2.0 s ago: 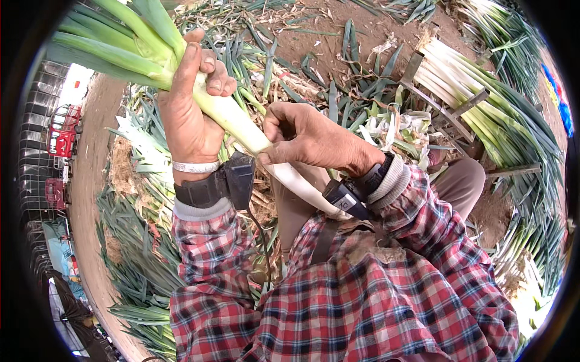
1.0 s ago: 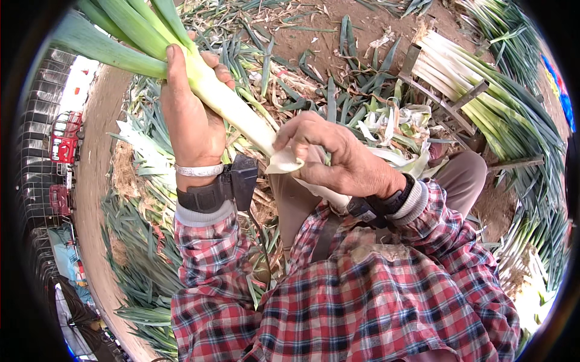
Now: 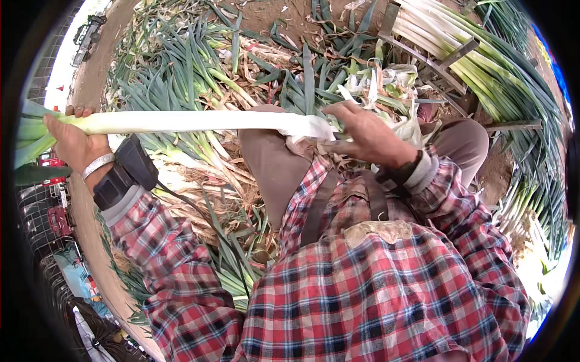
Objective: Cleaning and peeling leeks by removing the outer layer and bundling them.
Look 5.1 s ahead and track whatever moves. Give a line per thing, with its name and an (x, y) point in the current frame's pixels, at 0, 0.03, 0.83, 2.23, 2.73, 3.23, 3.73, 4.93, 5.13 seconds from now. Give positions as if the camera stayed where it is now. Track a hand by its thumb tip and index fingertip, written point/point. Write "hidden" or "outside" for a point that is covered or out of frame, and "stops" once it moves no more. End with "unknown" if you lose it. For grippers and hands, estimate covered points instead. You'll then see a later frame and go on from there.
long leek with white stalk: (150, 121) (149, 120) (130, 151) (125, 126) (133, 106) (128, 120) (135, 152) (146, 117) (148, 106)
wide pale leek skin: (313, 131) (317, 131) (395, 163) hidden hidden hidden hidden hidden hidden
left hand: (45, 114)/(59, 105) (45, 115)/(58, 107) (54, 152)/(69, 150) (48, 98)/(61, 90) (53, 92)/(61, 79) (51, 116)/(57, 99) (40, 160)/(62, 115) (77, 105)/(88, 93) (77, 95)/(95, 76)
right hand: (330, 143)/(328, 111) (319, 146)/(316, 114) (412, 160)/(407, 150) (218, 160)/(221, 136) (219, 143)/(223, 126) (236, 154)/(243, 140) (303, 94)/(290, 98) (246, 158)/(241, 131) (246, 146)/(250, 132)

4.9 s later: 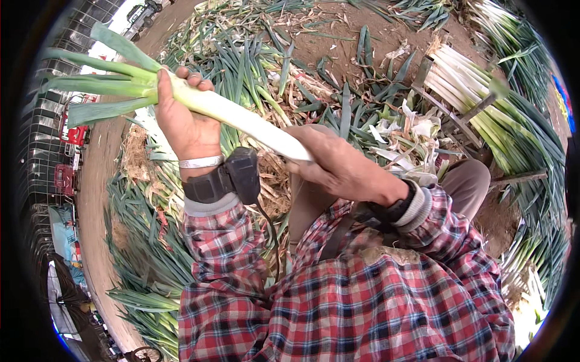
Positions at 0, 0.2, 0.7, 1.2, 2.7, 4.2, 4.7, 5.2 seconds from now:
long leek with white stalk: (217, 107) (222, 98) (246, 94) (299, 86) (395, 106) hidden (536, 99) (492, 114)
left hand: (154, 72)/(166, 67) (158, 64)/(177, 56) (156, 75)/(187, 49) (198, 32)/(204, 37) (216, 28)/(254, 9) (411, 61)/(421, 66) (414, 92)/(414, 88) (449, 93)/(446, 91)
right hand: (291, 164)/(289, 143) (293, 155)/(296, 146) (378, 198)/(379, 175) (452, 181)/(439, 191) (487, 239)/(496, 232) unknown

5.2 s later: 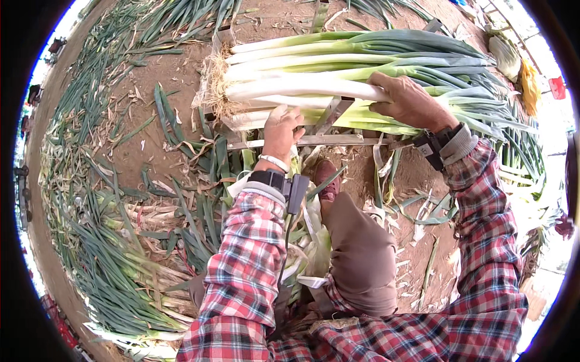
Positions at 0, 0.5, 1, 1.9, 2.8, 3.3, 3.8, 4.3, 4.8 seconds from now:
long leek with white stalk: (362, 91) (367, 81) (338, 97) (329, 110) stops
left hand: (288, 110)/(283, 105) (288, 111)/(278, 101) (268, 94)/(275, 94) (168, 91)/(157, 78) (226, 119)/(224, 111) (241, 104)/(248, 88) (386, 129)/(396, 112) (380, 115)/(387, 105) (374, 116)/(385, 86)
right hand: (369, 104)/(369, 86) (377, 98)/(376, 83) (357, 111)/(357, 95) (352, 116)/(346, 100) (387, 121)/(393, 92) (451, 130)/(445, 129) (467, 114)/(467, 120) (460, 109)/(457, 105) (444, 114)/(450, 105)

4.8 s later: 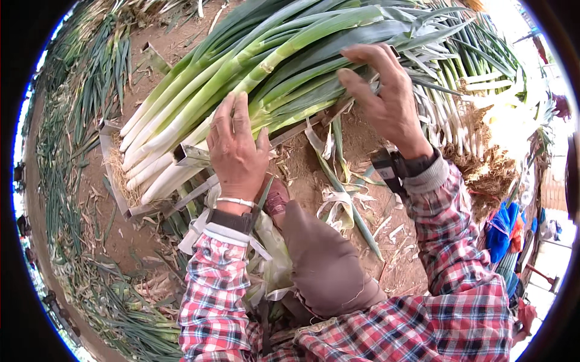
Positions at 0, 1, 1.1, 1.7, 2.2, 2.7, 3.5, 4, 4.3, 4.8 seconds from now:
peeled leek with green leaves: (231, 95) (231, 95) (231, 95) (215, 95) (218, 113) (216, 115) (213, 108) (213, 108) hidden hidden
left hand: (258, 125)/(243, 90) (164, 182)/(149, 164) (163, 182)/(149, 165) (165, 179)/(149, 164) (168, 184)/(151, 168) (150, 162)/(145, 160) (159, 168)/(147, 157) (154, 179)/(152, 154) (128, 214)/(126, 198) (164, 276)/(156, 267)
right hand: (338, 75)/(343, 57) (276, 92)/(273, 67) (272, 88)/(271, 66) (222, 96)/(207, 78) (230, 107)/(222, 94) (224, 108)/(222, 97) (242, 88)/(236, 70) (246, 77)/(237, 54) (177, 157)/(161, 117) (211, 141)/(182, 109)

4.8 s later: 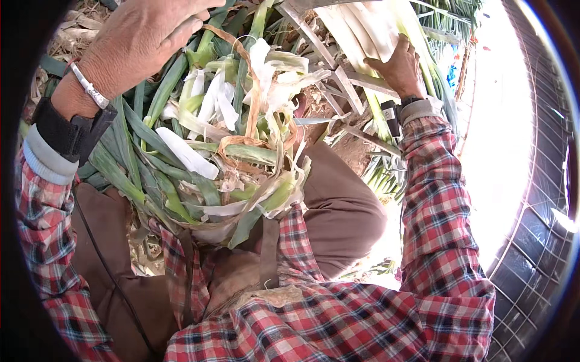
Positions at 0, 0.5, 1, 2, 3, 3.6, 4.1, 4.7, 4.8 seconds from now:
left hand: (178, 24)/outside (268, 45)/(294, 33) (348, 47)/(347, 39) (344, 50)/(358, 37) (352, 50)/(354, 41) (337, 51)/(350, 42) (374, 46)/(388, 34) (372, 29)/(373, 20) (334, 52)/(337, 44)
right hand: (363, 57)/(396, 33) (374, 55)/(396, 37) (375, 58)/(395, 32) (378, 55)/(390, 32) (383, 49)/(395, 30) (354, 50)/(387, 31) (351, 49)/(389, 29) (345, 41)/(375, 21) (350, 43)/(377, 22)

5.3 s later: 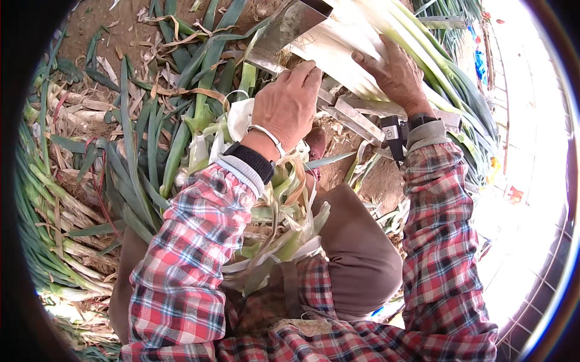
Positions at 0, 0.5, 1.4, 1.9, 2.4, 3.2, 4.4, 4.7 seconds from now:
left hand: (305, 97)/(313, 70) (324, 76)/(320, 54) (327, 75)/(329, 64) (304, 79)/(325, 58) (373, 66)/(392, 49) (343, 31)/(348, 12) (343, 28)/(347, 7) (355, 24)/(354, 5)
right hand: (345, 58)/(377, 36) (344, 71)/(375, 26) (356, 65)/(374, 32) (336, 68)/(375, 29) (342, 74)/(378, 35) (445, 114)/(451, 109) (412, 81)/(412, 75) (426, 98)/(432, 88)

